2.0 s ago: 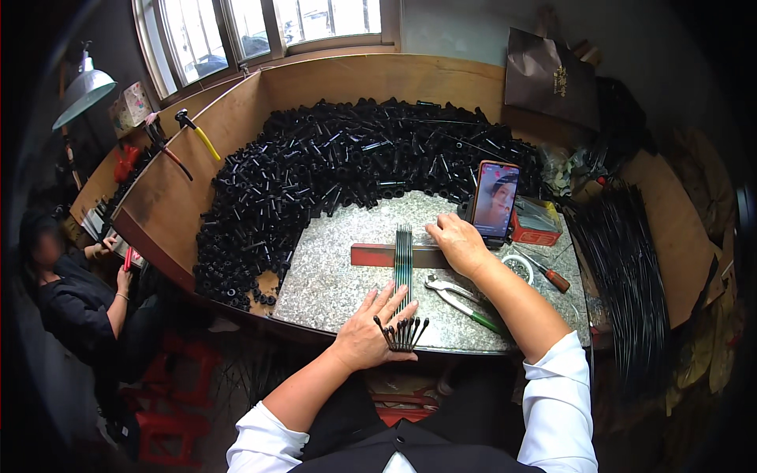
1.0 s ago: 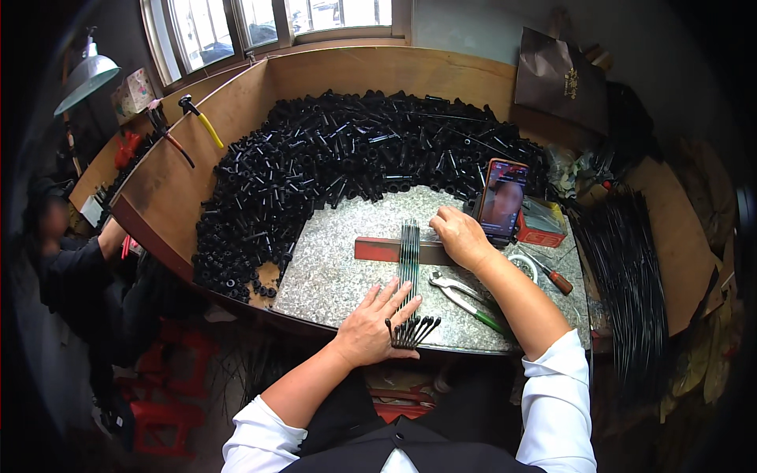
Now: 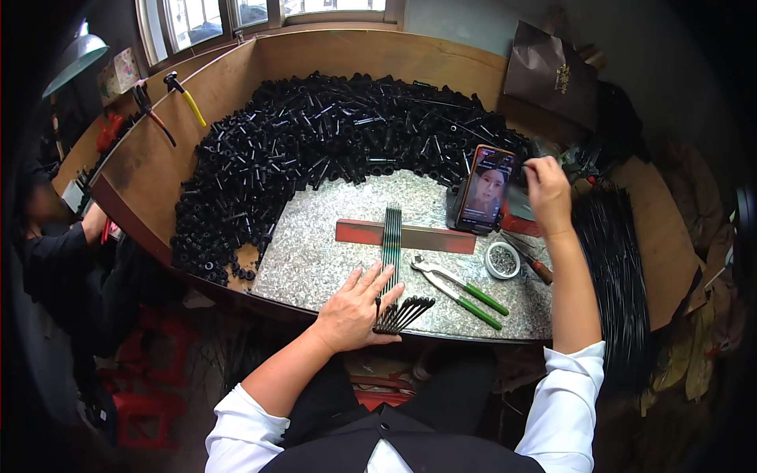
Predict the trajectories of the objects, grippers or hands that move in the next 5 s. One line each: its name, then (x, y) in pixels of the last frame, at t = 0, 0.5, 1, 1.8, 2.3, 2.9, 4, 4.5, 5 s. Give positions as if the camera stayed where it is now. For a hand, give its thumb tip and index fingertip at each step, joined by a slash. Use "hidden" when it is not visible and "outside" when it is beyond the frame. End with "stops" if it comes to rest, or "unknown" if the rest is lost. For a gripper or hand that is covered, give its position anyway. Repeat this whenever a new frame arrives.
right hand: (531, 168)/(532, 165) (532, 218)/(532, 212) (534, 210)/(535, 209) (431, 227)/(422, 213) (425, 220)/(420, 211) (425, 220)/(421, 212) (419, 217)/(415, 212) (415, 214)/(405, 204) (418, 219)/(402, 205)

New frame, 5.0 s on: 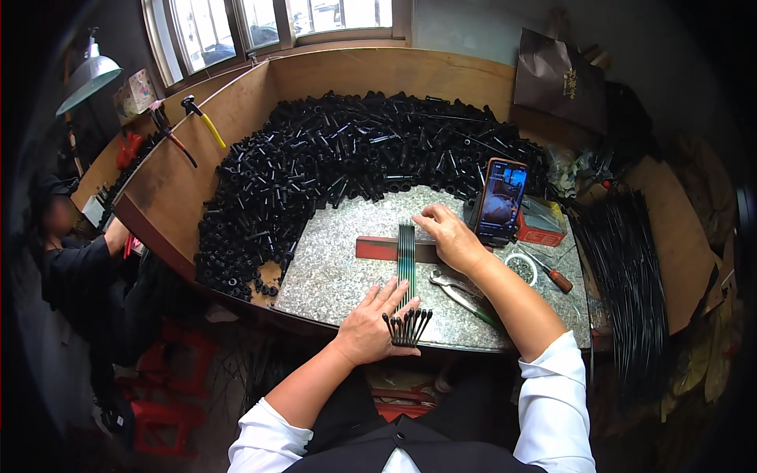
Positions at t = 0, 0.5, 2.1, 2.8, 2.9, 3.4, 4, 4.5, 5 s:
bundle of black umbrella ribs: (407, 281) hidden (404, 331) (407, 324) (408, 323) (410, 321) (405, 327) (408, 329) (405, 301)
thin metal wire: hidden (538, 203) (447, 310) (451, 307) (452, 306) (453, 314) (451, 317) (410, 330) hidden
right hand: (434, 233)/(418, 221) (549, 226)/(546, 221) (484, 327)/(463, 310) (480, 329)/(460, 313) (481, 329)/(460, 314) (493, 325)/(476, 310) (492, 331)/(471, 320) (447, 351)/(438, 320) (415, 355)/(413, 342)

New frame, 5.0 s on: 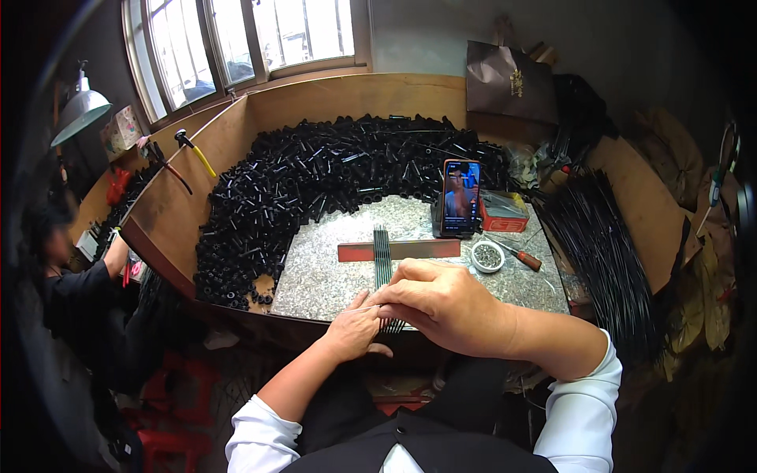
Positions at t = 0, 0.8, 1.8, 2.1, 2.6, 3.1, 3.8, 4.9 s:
bundle of black umbrella ribs: (384, 284) (400, 264) (469, 272) (444, 291) (405, 332) (403, 341) (402, 353) (394, 356)
left hand: (396, 352)/(398, 311) (406, 279)/(398, 280) (412, 359)/(427, 359) (410, 363)/(423, 360) (376, 284)/(370, 242) (416, 329)/(419, 276) (295, 264)/(282, 257) (362, 282)/(357, 267)
right hand: (391, 312)/(387, 299) (484, 29)/(485, 15) (457, 261)/(442, 275) (417, 317)/(425, 320) (384, 360)/(391, 360) (402, 359)/(382, 348) (394, 331)/(393, 338) (385, 336)/(384, 344)

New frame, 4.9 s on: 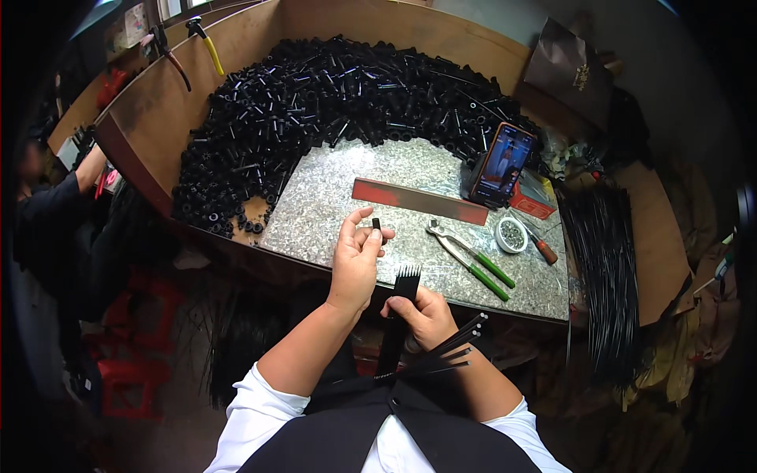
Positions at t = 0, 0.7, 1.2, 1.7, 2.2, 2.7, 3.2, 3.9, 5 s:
small black plastic notch cap: (376, 227) (376, 247) (387, 254) (389, 253) (390, 255) (389, 259) stops
left hand: (377, 231)/(373, 211) (373, 247)/(378, 228) (380, 253)/(389, 235) (383, 253)/(392, 233) (382, 254)/(392, 236) (378, 271)/(390, 258) (391, 280)/(394, 259) stops

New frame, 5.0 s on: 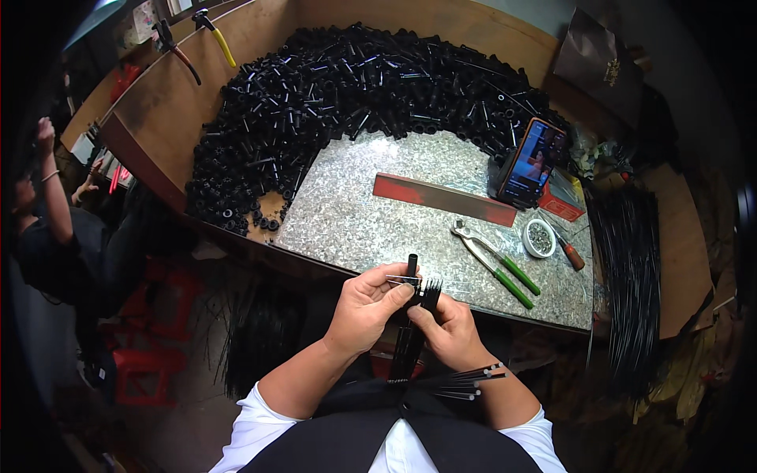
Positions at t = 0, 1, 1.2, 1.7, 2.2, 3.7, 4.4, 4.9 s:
left hand: (409, 289)/(415, 266) (406, 290)/(419, 279) (404, 288)/(421, 281) (403, 281)/(427, 276) (397, 275)/(428, 275) (387, 271)/(414, 272) (389, 276)/(417, 274) (396, 275)/(425, 274)

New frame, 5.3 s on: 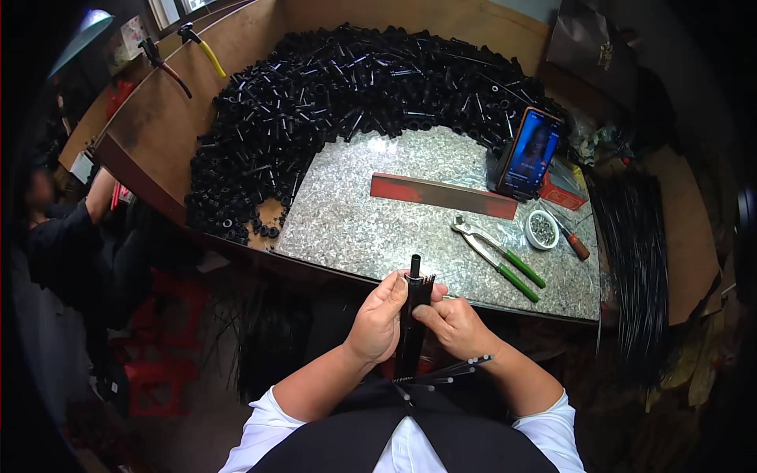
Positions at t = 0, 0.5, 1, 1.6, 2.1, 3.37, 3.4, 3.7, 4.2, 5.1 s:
bundle of black umbrella ribs: (412, 328) (411, 325) (406, 322) (408, 323) (412, 330) (428, 327) (429, 328) (430, 329) (423, 327) (411, 326)
thin metal wire: (412, 279) (409, 277) (402, 277) (405, 278) (406, 276) (429, 279) (430, 280) (427, 280) (422, 279) (406, 278)
small black plastic notch cap: (415, 268) (412, 267) (407, 268) (410, 270) (415, 268) (436, 272) (437, 271) hidden hidden hidden
black plastic runner tube: hidden hidden hidden hidden (434, 214) (437, 247) (437, 248) (433, 254) (430, 254) (425, 255)
left hand: (399, 277)/(426, 278) (399, 276)/(430, 268) (394, 274)/(422, 268) (397, 279)/(426, 270) (402, 277)/(431, 269) (422, 287)/(449, 285) (423, 288)/(449, 281) (423, 289)/(448, 275) (417, 285)/(444, 277) (407, 283)/(436, 284)
right hand: (418, 312)/(424, 325) (457, 183)/(461, 177) (451, 138)/(450, 130) (442, 150)/(440, 133) (435, 224)/(436, 176) (439, 263)/(437, 213) (439, 263)/(436, 214) (438, 264)/(430, 218) (436, 263)/(428, 221) (429, 280)/(431, 211)

